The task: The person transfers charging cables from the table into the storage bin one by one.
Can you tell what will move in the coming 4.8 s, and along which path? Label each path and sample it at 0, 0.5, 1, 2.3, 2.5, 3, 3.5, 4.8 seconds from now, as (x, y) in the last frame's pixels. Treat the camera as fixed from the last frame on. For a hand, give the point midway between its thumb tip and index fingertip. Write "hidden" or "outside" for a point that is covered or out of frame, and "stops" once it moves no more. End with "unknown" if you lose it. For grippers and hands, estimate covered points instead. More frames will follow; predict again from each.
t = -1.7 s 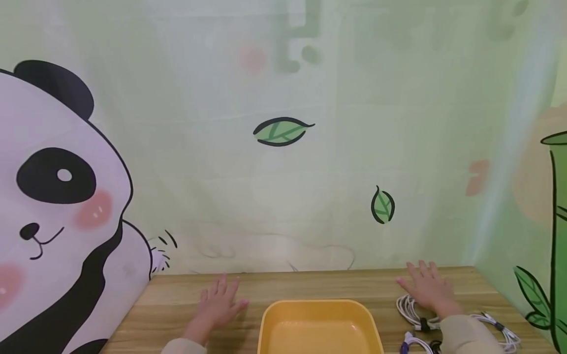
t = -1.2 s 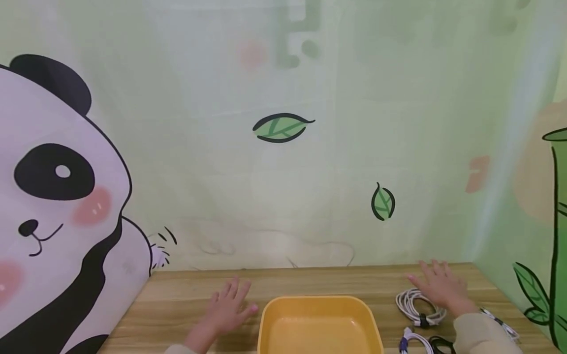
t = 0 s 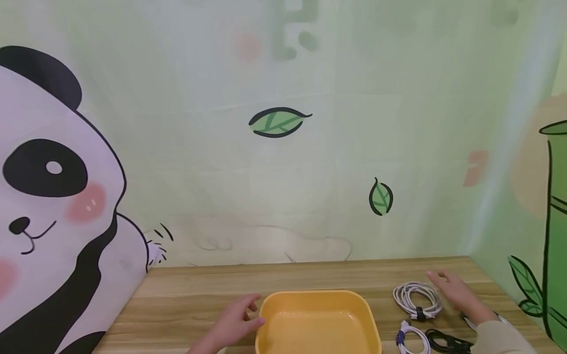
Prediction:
right hand: (418, 264) (420, 275) (421, 283) (418, 289) (418, 290) (417, 292) (417, 289) (418, 282)

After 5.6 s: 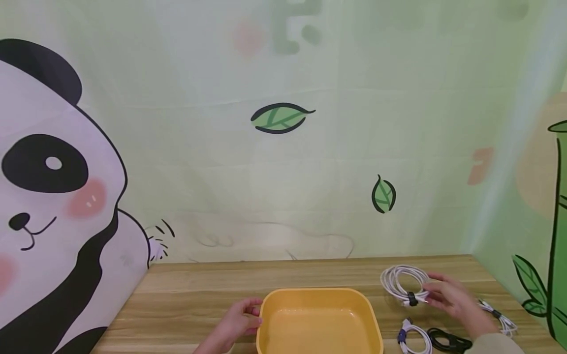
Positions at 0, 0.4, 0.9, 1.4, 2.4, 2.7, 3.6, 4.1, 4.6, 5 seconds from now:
large white coiled cable with black strap: (406, 284) (396, 279) (385, 278) (377, 280) (357, 293) (352, 296) (330, 310) (318, 318) (306, 325) (301, 329)
right hand: (405, 272) (399, 268) (389, 265) (381, 266) (361, 275) (355, 278) (337, 289) (326, 296) (316, 302) (311, 306)

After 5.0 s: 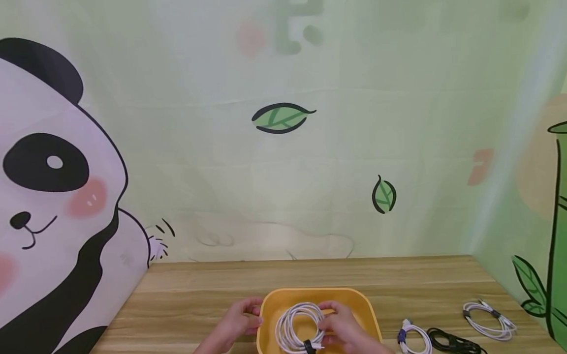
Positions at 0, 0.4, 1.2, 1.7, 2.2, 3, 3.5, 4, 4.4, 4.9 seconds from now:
large white coiled cable with black strap: (301, 328) (297, 333) (293, 338) stops
right hand: (312, 306) (307, 310) (304, 318) (303, 319) (303, 321) (313, 313) (316, 305) (324, 291) (328, 285) (338, 277)

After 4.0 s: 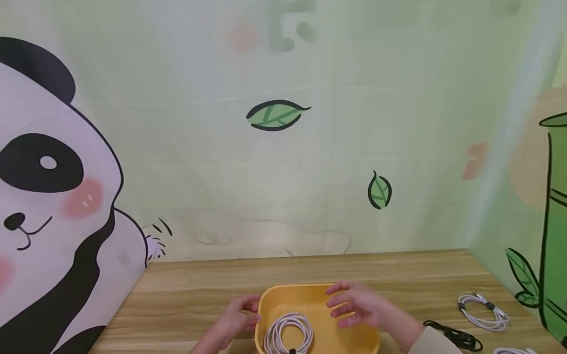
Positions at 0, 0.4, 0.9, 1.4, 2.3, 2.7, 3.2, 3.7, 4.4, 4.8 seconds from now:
right hand: (321, 287) (324, 281) (335, 273) (347, 266) (368, 273) (376, 280) (385, 288) (391, 293) (391, 298) (390, 303)

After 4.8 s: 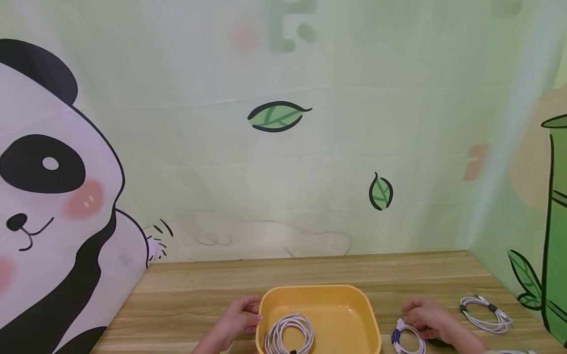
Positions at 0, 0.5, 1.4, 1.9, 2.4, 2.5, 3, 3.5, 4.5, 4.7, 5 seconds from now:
small white coiled cable with blue strap: (408, 340) (408, 342) (408, 344) (408, 345) (403, 343) (401, 341) (398, 333) (396, 323) (396, 308) (393, 305) (386, 302)
right hand: (391, 305) (391, 310) (393, 319) (394, 320) (391, 319) (391, 317) (389, 308) (389, 301) (389, 289) (386, 287) (380, 284)

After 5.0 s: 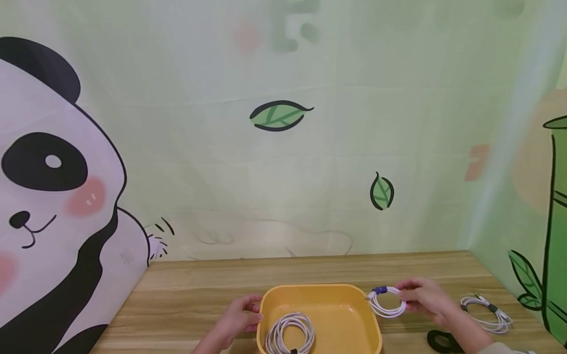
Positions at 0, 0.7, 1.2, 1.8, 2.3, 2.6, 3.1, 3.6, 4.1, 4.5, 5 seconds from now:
small white coiled cable with blue strap: (387, 302) (370, 300) (349, 304) (334, 309) (324, 311) (317, 312) (307, 313) (300, 314) (294, 314) (291, 313) (287, 312)
right hand: (381, 284) (366, 283) (349, 286) (335, 289) (327, 292) (322, 293) (313, 295) (306, 296) (300, 296) (296, 295) (293, 294)

